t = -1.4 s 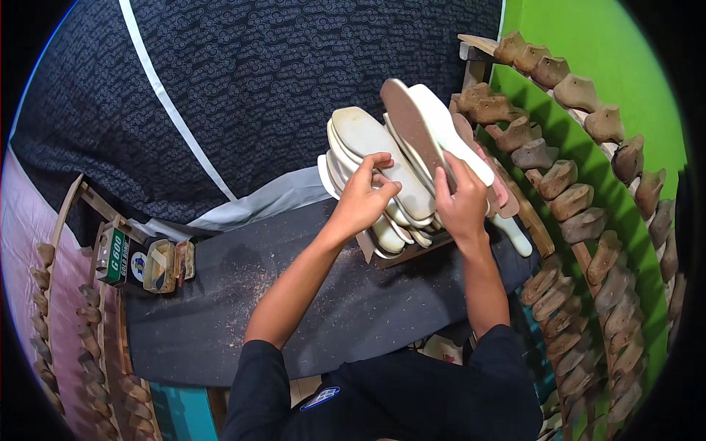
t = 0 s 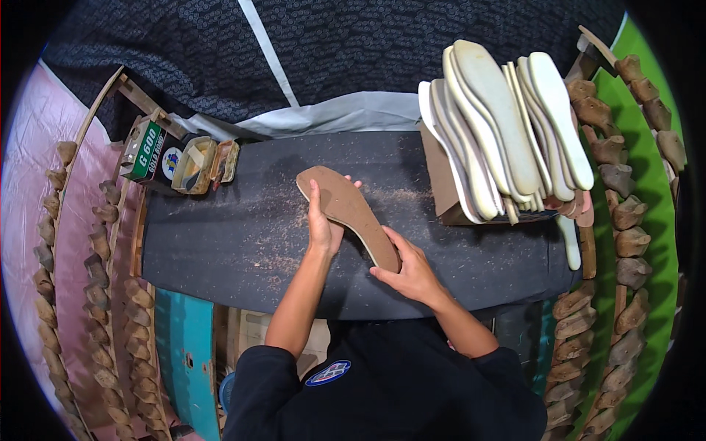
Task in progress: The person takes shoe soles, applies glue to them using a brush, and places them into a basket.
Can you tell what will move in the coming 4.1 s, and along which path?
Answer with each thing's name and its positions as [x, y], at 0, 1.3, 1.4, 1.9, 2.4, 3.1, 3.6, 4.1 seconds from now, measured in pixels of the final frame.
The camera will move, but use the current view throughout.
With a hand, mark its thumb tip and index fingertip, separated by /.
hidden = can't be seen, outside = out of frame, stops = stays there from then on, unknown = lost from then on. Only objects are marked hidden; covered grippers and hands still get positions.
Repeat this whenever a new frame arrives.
brown shoe sole: [351, 214] [206, 228] [206, 227] [204, 221] [217, 218] [220, 221] stops
glue brush: [219, 168] [219, 168] [219, 168] [221, 170] [230, 151] [226, 152] [238, 151] [245, 151]
left hand: [307, 181]/[339, 173] [173, 224]/[197, 200] [173, 222]/[197, 198] [175, 211]/[205, 187] [191, 205]/[220, 185] [196, 205]/[223, 188] stops
right hand: [373, 271]/[385, 226] [234, 233]/[235, 210] [241, 210]/[239, 187] [228, 180]/[220, 171] [232, 150]/[234, 144] [232, 151]/[232, 147] [244, 149]/[244, 145] [254, 145]/[253, 142]

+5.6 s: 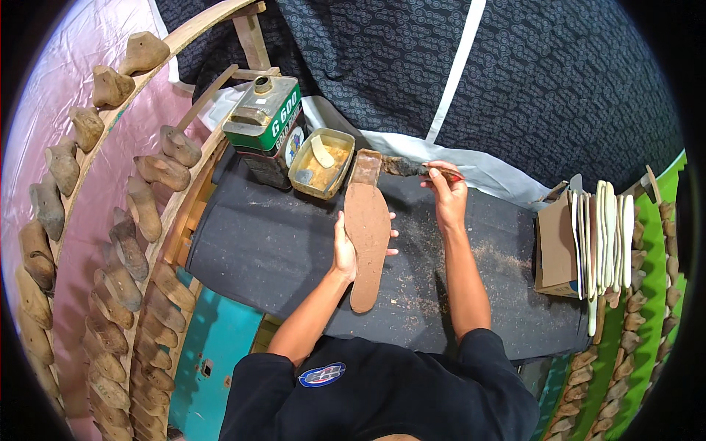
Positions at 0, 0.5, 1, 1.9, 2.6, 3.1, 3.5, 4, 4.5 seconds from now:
brown shoe sole: [370, 245] [385, 244] [390, 256] [382, 249] [371, 236] [399, 264] [404, 270] [398, 263] [394, 250]
glue brush: [420, 170] [420, 205] [411, 237] [399, 298] [395, 320] [465, 264] [448, 257] [441, 269] [427, 297]
left hand: [340, 210]/[381, 204] [363, 210]/[395, 205] [372, 220]/[404, 220] [356, 209]/[396, 205] [334, 196]/[372, 186] [379, 225]/[419, 229] [388, 234]/[424, 239] [379, 223]/[414, 225] [365, 207]/[402, 201]
right hand: [432, 170]/[430, 164] [421, 213]/[425, 203] [408, 249]/[410, 238] [402, 319]/[399, 304] [397, 339]/[393, 329] [466, 274]/[470, 265] [443, 277]/[446, 265] [436, 286]/[442, 279] [424, 311]/[430, 304]

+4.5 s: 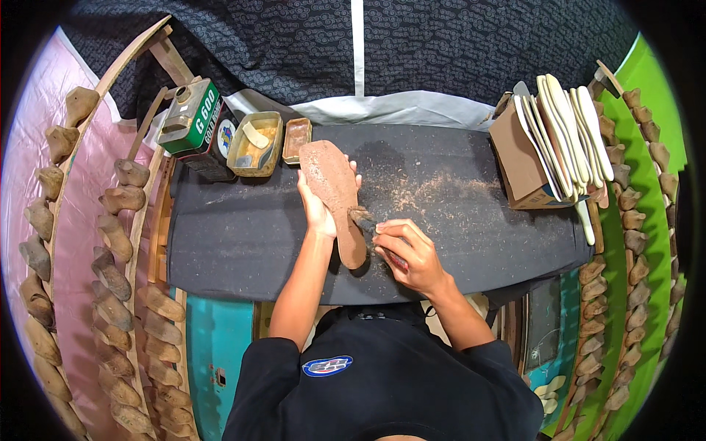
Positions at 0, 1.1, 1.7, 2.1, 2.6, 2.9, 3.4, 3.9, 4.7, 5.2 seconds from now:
brown shoe sole: [339, 202] [397, 216] [401, 202] [401, 195] [418, 220] [415, 212] [398, 197] [415, 200] [410, 204] [434, 219]
glue brush: [376, 235] [432, 186] [443, 252] [463, 274] [463, 198] [453, 238] [458, 270] [457, 227] [478, 232] [484, 195]
left hand: [298, 170]/[333, 153] [373, 182]/[405, 179] [366, 168]/[398, 154] [361, 163]/[395, 147] [393, 187]/[423, 184] [387, 175]/[420, 168] [356, 164]/[387, 145] [389, 163]/[413, 156] [381, 168]/[414, 161] [420, 186]/[441, 186]
right hand: [379, 250]/[379, 240] [433, 201]/[436, 189] [447, 272]/[446, 261] [465, 278]/[468, 270] [461, 215]/[465, 206] [454, 263]/[456, 250] [459, 282]/[461, 275] [458, 244]/[461, 233] [481, 238]/[486, 233] [481, 207]/[489, 199]

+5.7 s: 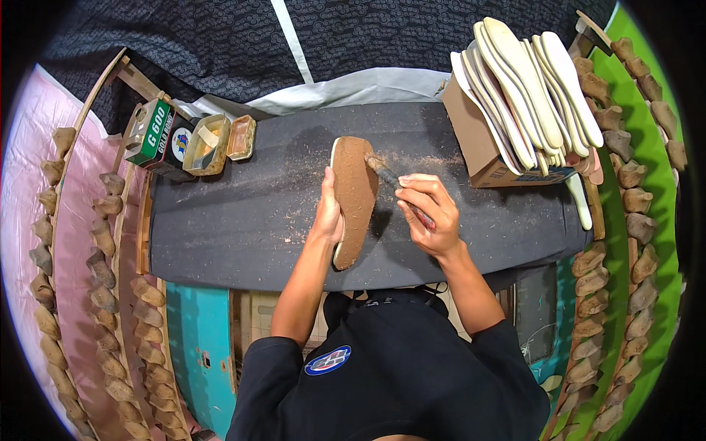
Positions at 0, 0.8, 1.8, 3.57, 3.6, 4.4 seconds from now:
brown shoe sole: [355, 201] [320, 190] [328, 193] [225, 217] [226, 216] [238, 217]
glue brush: [398, 187] [372, 244] [358, 244] [249, 124] [250, 122] [245, 136]
left hand: [324, 166]/[363, 162] [273, 165]/[304, 142] [297, 161]/[325, 147] [190, 204]/[210, 181] [191, 204]/[212, 181] [206, 198]/[230, 180]
right hand: [400, 202]/[400, 193] [375, 259]/[375, 251] [365, 261]/[361, 252] [253, 129]/[248, 123] [255, 129]/[249, 123] [253, 146]/[250, 134]

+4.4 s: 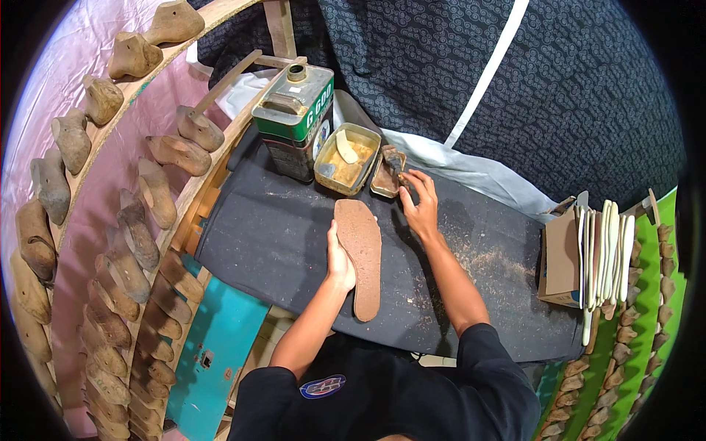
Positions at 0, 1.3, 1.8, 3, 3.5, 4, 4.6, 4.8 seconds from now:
brown shoe sole: [363, 257] [370, 383] [322, 424] [302, 394] [301, 393] [297, 394] stops
left hand: [332, 219]/[364, 212] [328, 383]/[332, 368] [301, 430]/[296, 421] [296, 398]/[285, 393] [296, 396]/[285, 393] [294, 398]/[280, 396] [280, 401]/[260, 400] [277, 401]/[258, 400]
right hand: [403, 190]/[405, 177] [384, 381]/[377, 373] [332, 422]/[330, 416] [309, 395]/[308, 388] [310, 391]/[309, 385] [315, 398]/[311, 391] [317, 401]/[310, 390] [312, 402]/[307, 391]

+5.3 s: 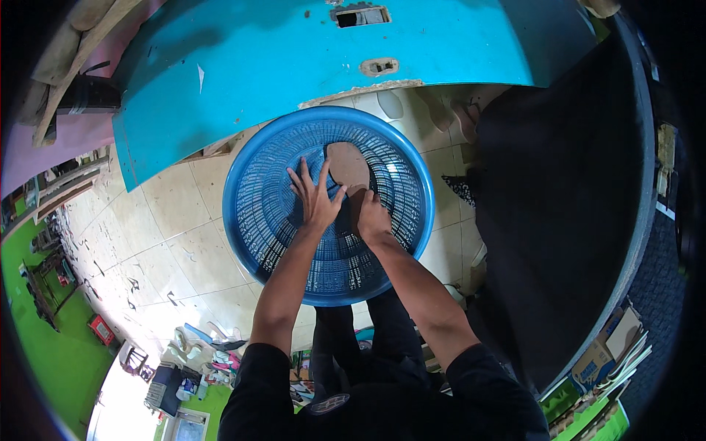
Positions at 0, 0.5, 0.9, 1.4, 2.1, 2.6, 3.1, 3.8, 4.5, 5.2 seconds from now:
cream sole with pink printed side: [629, 367] [629, 367] [629, 367] [629, 367] [629, 367] [629, 367] [629, 367] [630, 367] [647, 332] [663, 192]
left hand: [343, 188]/[323, 157] [343, 197]/[339, 157] [347, 191]/[339, 152] [315, 192]/[311, 180] [631, 262]/[633, 257] [630, 313]/[631, 314] [622, 335]/[623, 336] [623, 362]/[624, 364] [650, 338]/[652, 331] [670, 200]/[669, 178]
right hand: [367, 208]/[371, 196] [365, 202]/[368, 199] [362, 209]/[367, 199] [405, 281]/[405, 267] [585, 343]/[588, 337] [603, 372]/[605, 368] [609, 383]/[610, 386] [612, 383]/[609, 385] [626, 360]/[625, 353] [648, 215]/[657, 207]

